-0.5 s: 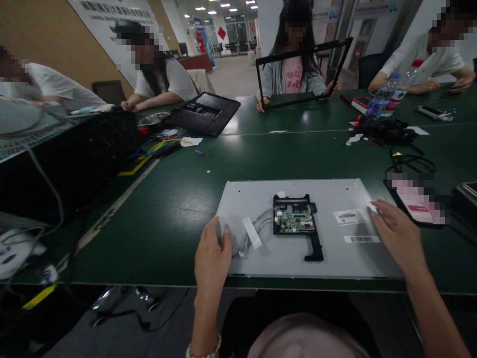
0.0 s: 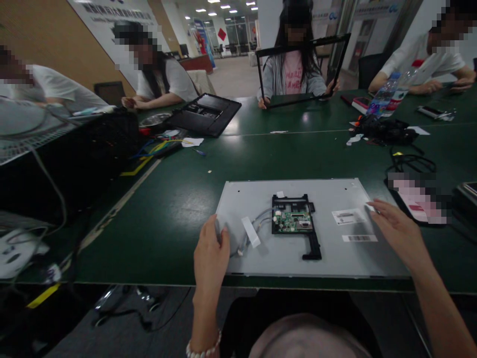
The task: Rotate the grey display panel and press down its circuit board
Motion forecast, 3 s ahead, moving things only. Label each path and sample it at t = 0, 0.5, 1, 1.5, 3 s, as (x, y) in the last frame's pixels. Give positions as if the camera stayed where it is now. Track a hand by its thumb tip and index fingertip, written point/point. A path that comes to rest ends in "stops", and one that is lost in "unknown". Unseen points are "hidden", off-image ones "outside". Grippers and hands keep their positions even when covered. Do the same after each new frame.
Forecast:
grey display panel: (297, 227) (288, 226) (277, 225) (243, 227) (205, 223)
green circuit board in black bracket: (292, 218) (282, 216) (270, 215) (240, 217) (198, 213)
long grey tape strip: (250, 232) (241, 230) (229, 228) (193, 231) (154, 226)
small white tape piece: (279, 193) (272, 193) (262, 192) (233, 195) (199, 192)
left hand: (224, 230)/(219, 216) (213, 229)/(211, 216) (201, 227)/(201, 214) (229, 245)/(231, 227) (209, 226)/(199, 236)

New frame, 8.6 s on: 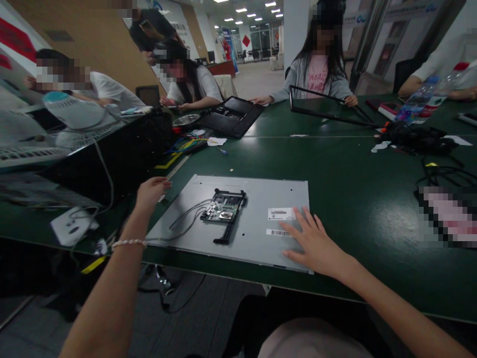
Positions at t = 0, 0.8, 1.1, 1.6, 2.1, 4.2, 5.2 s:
grey display panel: (240, 220) (240, 220) (242, 219) (244, 220) (248, 222) (279, 231) (283, 233)
green circuit board in black bracket: (224, 208) (224, 208) (226, 207) (228, 208) (231, 210) (262, 218) (264, 219)
right hand: (285, 252)/(282, 224) (329, 209)/(319, 197) (336, 210)/(323, 197) (337, 212)/(323, 204) (344, 213)/(330, 203) unknown

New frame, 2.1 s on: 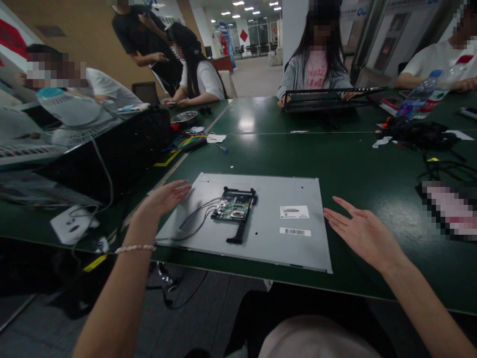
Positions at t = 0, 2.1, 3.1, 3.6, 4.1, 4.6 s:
grey display panel: (252, 219) (278, 227) (283, 229) (286, 230) stops
green circuit board in black bracket: (234, 207) (265, 214) (267, 215) (269, 216) stops
left hand: (183, 185)/(188, 182) (208, 192)/(210, 186) (211, 192)/(215, 187) (214, 193)/(217, 187) (215, 194)/(219, 189) (218, 196)/(220, 190)

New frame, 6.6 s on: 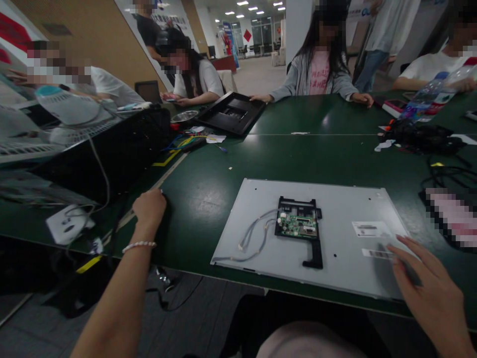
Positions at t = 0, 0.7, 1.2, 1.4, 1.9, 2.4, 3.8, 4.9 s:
green circuit board in black bracket: (297, 222) (297, 222) (297, 222) (297, 222) (297, 222) (308, 225) (318, 224) (319, 222)
left hand: (166, 195)/(169, 200) (185, 193)/(184, 193) (213, 195)/(215, 196) (220, 195)/(218, 198) (282, 236)/(280, 201) (288, 248)/(296, 199) (303, 245)/(307, 199) (242, 188)/(240, 180)
right hand: (396, 265)/(389, 248) (396, 265)/(389, 249) (386, 264)/(383, 237) unknown

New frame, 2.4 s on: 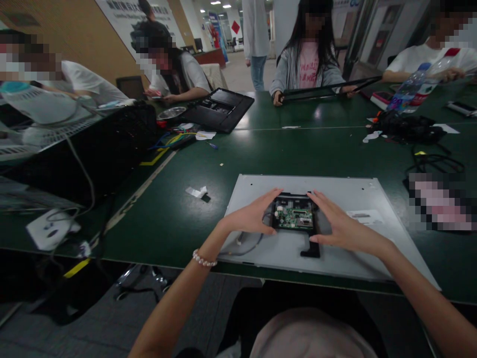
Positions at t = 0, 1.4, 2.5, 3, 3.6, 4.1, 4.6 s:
green circuit board in black bracket: (294, 214) (305, 214) stops
left hand: (275, 236)/(282, 190) (289, 233)/(293, 189) (229, 182)/(227, 174) (208, 191)/(208, 195) (214, 179)/(214, 181) (294, 192)/(293, 196) (295, 193)/(297, 195)
right hand: (313, 236)/(310, 195) (322, 229)/(318, 193) (322, 223)/(320, 191) (332, 216)/(328, 190) stops

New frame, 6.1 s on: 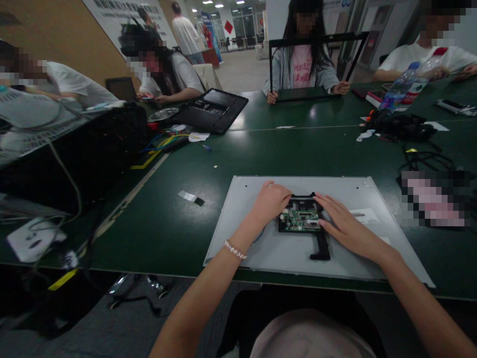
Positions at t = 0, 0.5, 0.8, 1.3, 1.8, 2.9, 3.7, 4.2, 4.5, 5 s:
long grey tape strip: (192, 198) (192, 198) (192, 198) (189, 202) (192, 208) (190, 206) (253, 231) (259, 238) (257, 237) hidden
left hand: (289, 197)/(291, 198) (282, 186)/(286, 181) (235, 180)/(237, 175) (201, 205)/(198, 202) (199, 210)/(194, 201) (192, 211)/(193, 205) (268, 249)/(273, 247) (254, 241)/(259, 230) stops
right hand: (322, 222)/(313, 199) (326, 218)/(321, 192) (327, 218)/(321, 193) (326, 222)/(319, 198) (327, 226)/(322, 201) (329, 227)/(320, 204) (328, 223)/(321, 199) (294, 249)/(277, 228) (273, 257)/(259, 243) (263, 292)/(260, 251)

